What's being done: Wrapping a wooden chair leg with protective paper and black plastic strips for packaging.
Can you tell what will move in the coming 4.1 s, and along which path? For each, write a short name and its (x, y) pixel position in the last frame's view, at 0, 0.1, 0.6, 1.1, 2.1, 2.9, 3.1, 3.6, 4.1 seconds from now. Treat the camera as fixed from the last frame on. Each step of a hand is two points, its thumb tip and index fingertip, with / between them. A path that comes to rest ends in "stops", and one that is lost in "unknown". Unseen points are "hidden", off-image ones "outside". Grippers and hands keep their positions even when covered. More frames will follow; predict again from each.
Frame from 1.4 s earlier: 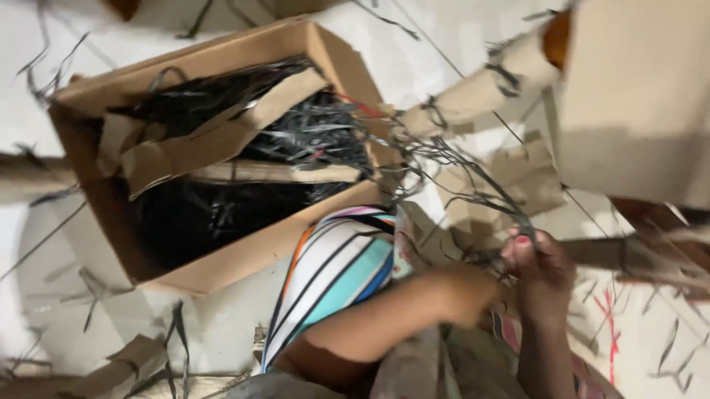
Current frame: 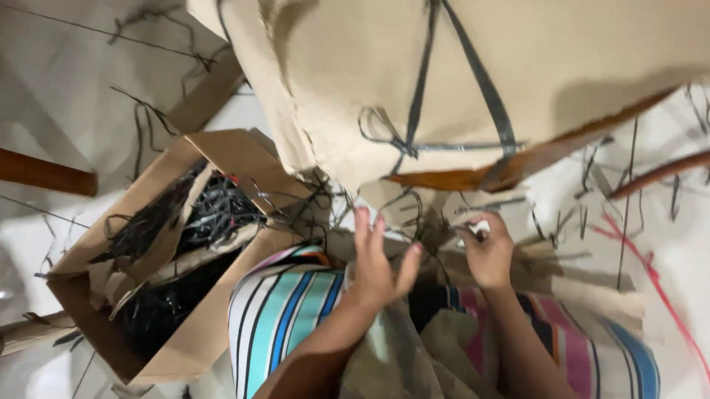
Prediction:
wooden chair partly wrapped in brown paper: (466, 100) (466, 100) (424, 72) (418, 128) stops
long black plastic strip: (427, 246) (413, 230) (410, 252) (385, 232) (387, 229) (384, 237) (391, 241) (391, 235) (391, 234)
metal scissors: (457, 233) (447, 234) (414, 202) (381, 196) (365, 201) stops
left hand: (420, 246)/(384, 215) (431, 245)/(386, 221) (402, 184)/(362, 142) (379, 216)/(369, 178) (355, 173)/(353, 138) (368, 226)/(369, 225) (383, 234)/(378, 230) (394, 228)/(392, 225) (391, 242)/(390, 232)
right hand: (461, 230)/(471, 222) (463, 232)/(472, 219) (424, 220)/(425, 196) (401, 202)/(418, 178) (448, 163)/(441, 162) (413, 229)/(409, 223) (407, 246)/(404, 244) (382, 251)/(385, 251) (392, 242)/(398, 226)

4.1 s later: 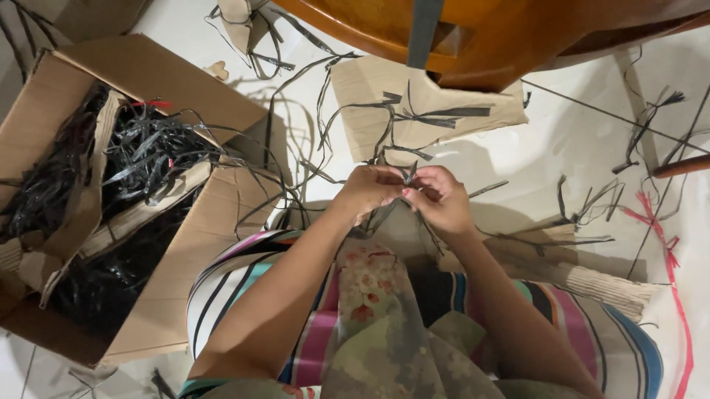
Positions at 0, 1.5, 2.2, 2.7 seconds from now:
left hand: (406, 192)/(405, 180) (405, 180)/(393, 179) (400, 187)/(392, 188) (390, 180)/(393, 173)
right hand: (407, 193)/(416, 173) (408, 188)/(405, 192) (414, 179)/(417, 183) (405, 183)/(404, 184)

